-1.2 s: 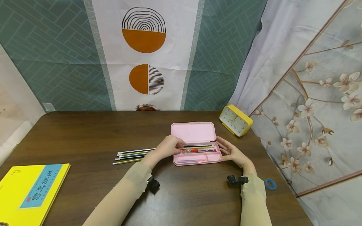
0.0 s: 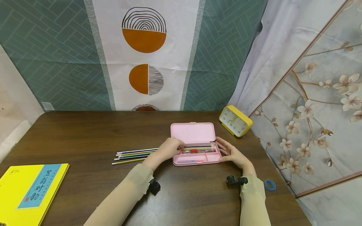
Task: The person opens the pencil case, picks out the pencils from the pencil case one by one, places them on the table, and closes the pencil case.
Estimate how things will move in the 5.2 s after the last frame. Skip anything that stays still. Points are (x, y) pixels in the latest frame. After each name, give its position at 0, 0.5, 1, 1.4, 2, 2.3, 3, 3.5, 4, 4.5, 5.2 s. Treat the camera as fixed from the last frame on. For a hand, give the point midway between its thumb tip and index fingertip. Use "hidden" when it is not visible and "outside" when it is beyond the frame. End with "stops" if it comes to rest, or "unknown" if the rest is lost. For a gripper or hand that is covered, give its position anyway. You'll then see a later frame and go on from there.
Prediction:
yellow striped pencil: (195, 148) (195, 148) (195, 148) (196, 148) (195, 146) (189, 143) (163, 143) (146, 148) (140, 154) (139, 159) (138, 162)
left hand: (182, 149) (182, 149) (182, 149) (182, 147) (182, 145) (176, 141) (146, 142) (128, 148) (122, 154) (123, 159) (123, 163)

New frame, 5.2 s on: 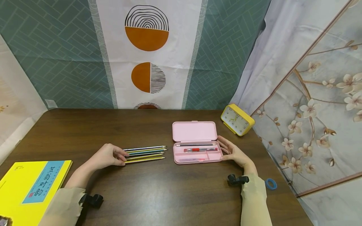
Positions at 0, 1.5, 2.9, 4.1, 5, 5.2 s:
left hand: (125, 161) (126, 159) (168, 131) (185, 144) (185, 147) (186, 147)

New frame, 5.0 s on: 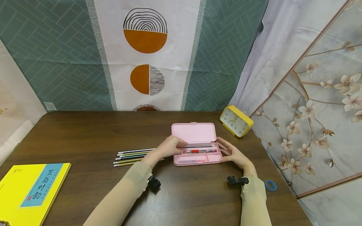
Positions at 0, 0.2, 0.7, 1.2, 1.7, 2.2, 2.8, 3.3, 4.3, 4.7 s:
black striped pencil: (196, 146) (196, 146) (196, 147) (195, 147) (194, 148) (195, 149) (194, 148) (194, 147) (180, 142) (166, 140)
left hand: (184, 149) (185, 148) (185, 148) (184, 147) (184, 148) (184, 149) (184, 148) (184, 147) (165, 141) (150, 142)

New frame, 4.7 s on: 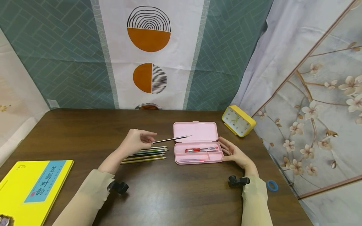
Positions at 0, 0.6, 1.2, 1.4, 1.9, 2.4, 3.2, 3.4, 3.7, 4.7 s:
black striped pencil: (169, 139) (152, 148) (146, 156) (146, 158) (144, 162) (144, 164) (143, 164) (142, 164) (142, 164) (150, 162)
left hand: (152, 140) (133, 149) (127, 155) (127, 156) (128, 160) (126, 162) (126, 164) (126, 165) (125, 164) (133, 157)

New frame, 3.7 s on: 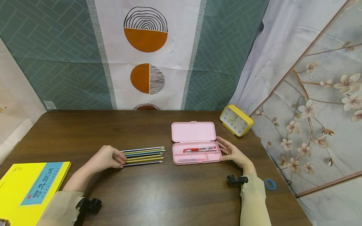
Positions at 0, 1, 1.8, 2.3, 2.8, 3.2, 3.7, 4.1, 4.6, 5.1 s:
black striped pencil: (139, 164) (146, 162) stops
left hand: (123, 165) (130, 158) (154, 131) (163, 127) (170, 129) (171, 129) (172, 129) (173, 132) (176, 142) (177, 147)

